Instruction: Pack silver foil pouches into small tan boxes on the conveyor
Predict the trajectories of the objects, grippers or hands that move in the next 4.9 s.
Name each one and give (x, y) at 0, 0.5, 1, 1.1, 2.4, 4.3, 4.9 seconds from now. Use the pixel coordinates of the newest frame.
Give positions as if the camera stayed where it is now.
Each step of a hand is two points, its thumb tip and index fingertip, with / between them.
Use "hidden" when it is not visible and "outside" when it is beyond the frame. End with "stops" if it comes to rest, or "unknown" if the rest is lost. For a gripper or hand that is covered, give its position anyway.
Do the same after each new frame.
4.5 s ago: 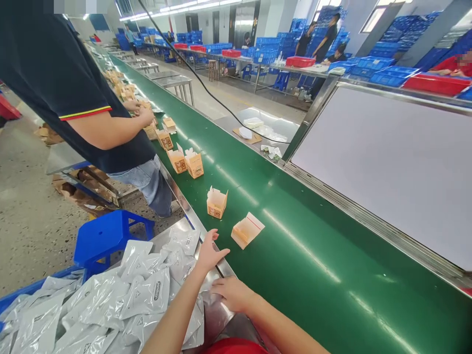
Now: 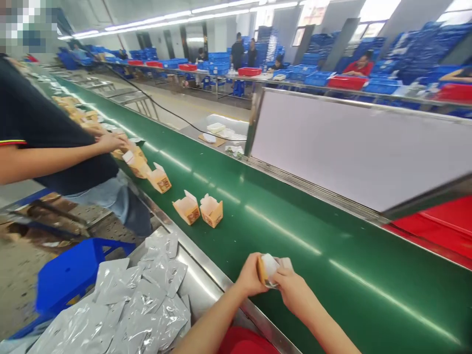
small tan box: (266, 270) (294, 281) hidden hidden hidden hidden hidden
small tan box: (211, 209) (211, 209) (211, 209) (211, 209) (258, 245) (400, 347) hidden
small tan box: (187, 207) (187, 207) (187, 207) (187, 207) (187, 207) (250, 265) (298, 304)
silver foil pouch: hidden hidden hidden hidden hidden (273, 256) (291, 289)
left hand: (275, 289)/(267, 257) (292, 320)/(285, 264) (241, 312)/(243, 309) (238, 318)/(238, 316) (262, 260)/(254, 239) (266, 303)/(247, 263) (287, 319)/(277, 278)

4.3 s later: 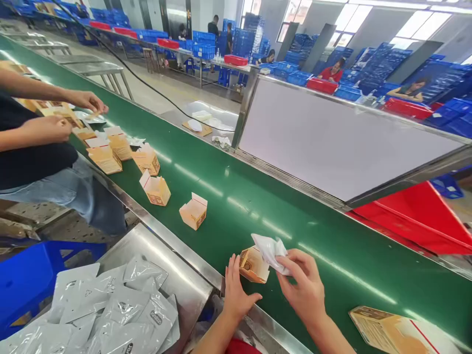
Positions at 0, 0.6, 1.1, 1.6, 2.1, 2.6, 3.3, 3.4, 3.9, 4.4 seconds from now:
small tan box: (254, 265) (304, 301) hidden hidden hidden hidden hidden hidden hidden hidden
small tan box: (194, 211) (194, 211) (194, 211) (227, 237) (236, 241) (229, 254) (241, 263) (243, 266) (254, 267) (275, 270)
silver foil pouch: (271, 252) (280, 279) hidden hidden hidden hidden hidden hidden hidden hidden
silver foil pouch: hidden hidden hidden hidden (136, 280) (255, 239) (261, 267) (260, 275) (273, 277) (280, 268)
left hand: (257, 295)/(238, 257) (277, 307)/(267, 269) (222, 262)/(202, 247) (238, 262)/(211, 236) (235, 258)/(222, 240) (239, 263)/(225, 246) (242, 274)/(233, 253) (247, 276)/(238, 257) (252, 279)/(245, 257) (254, 284)/(254, 257)
right hand: (283, 267)/(275, 263) (273, 317)/(261, 291) unknown

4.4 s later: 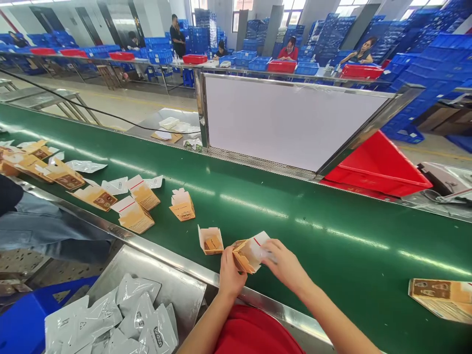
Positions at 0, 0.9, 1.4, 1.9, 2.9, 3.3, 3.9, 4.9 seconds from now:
small tan box: (249, 254) (297, 256) hidden hidden hidden hidden hidden hidden
small tan box: (211, 240) (211, 240) (215, 270) (206, 259) hidden hidden hidden hidden
small tan box: (182, 205) (182, 205) (182, 205) (182, 205) (182, 205) (217, 210) (264, 217) hidden
silver foil pouch: hidden hidden (132, 352) (229, 239) hidden hidden hidden hidden
silver foil pouch: (154, 182) (154, 182) (154, 182) (154, 182) (154, 182) (191, 187) (284, 206) hidden
left hand: (241, 272)/(236, 247) (231, 289)/(205, 256) (251, 280)/(237, 254) (220, 262)/(212, 259) (243, 246)/(222, 219) unknown

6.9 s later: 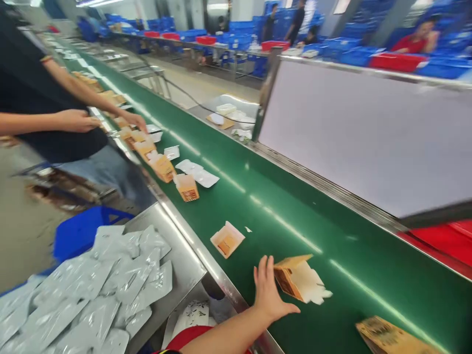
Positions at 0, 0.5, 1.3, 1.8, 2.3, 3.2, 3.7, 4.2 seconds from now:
small tan box: (299, 278) (273, 289) (214, 312) outside (389, 323) (389, 323) hidden hidden
small tan box: (227, 239) (227, 239) (227, 239) (227, 239) (289, 292) (292, 273) hidden hidden
small tan box: (187, 187) (187, 187) (187, 187) (187, 187) (187, 187) (187, 187) (187, 187) (259, 249)
silver foil pouch: hidden (124, 288) (230, 347) hidden hidden hidden hidden hidden
silver foil pouch: (206, 178) (206, 178) (206, 178) (206, 178) (206, 178) (318, 290) hidden hidden
silver foil pouch: (189, 168) (189, 168) (189, 168) (189, 168) (189, 168) (189, 168) (189, 168) (234, 209)

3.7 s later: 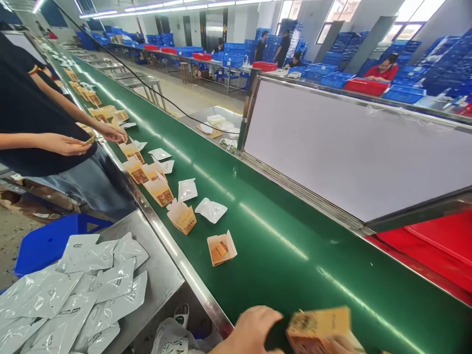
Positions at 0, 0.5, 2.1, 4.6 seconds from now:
small tan box: (182, 216) (182, 216) (210, 251) hidden
small tan box: (160, 191) (160, 191) (160, 191) (225, 267)
silver foil pouch: (167, 166) (167, 166) (167, 166) (258, 261)
left hand: (275, 346)/(276, 322) (230, 277)/(224, 246) (224, 272)/(203, 253) (219, 287)/(215, 260)

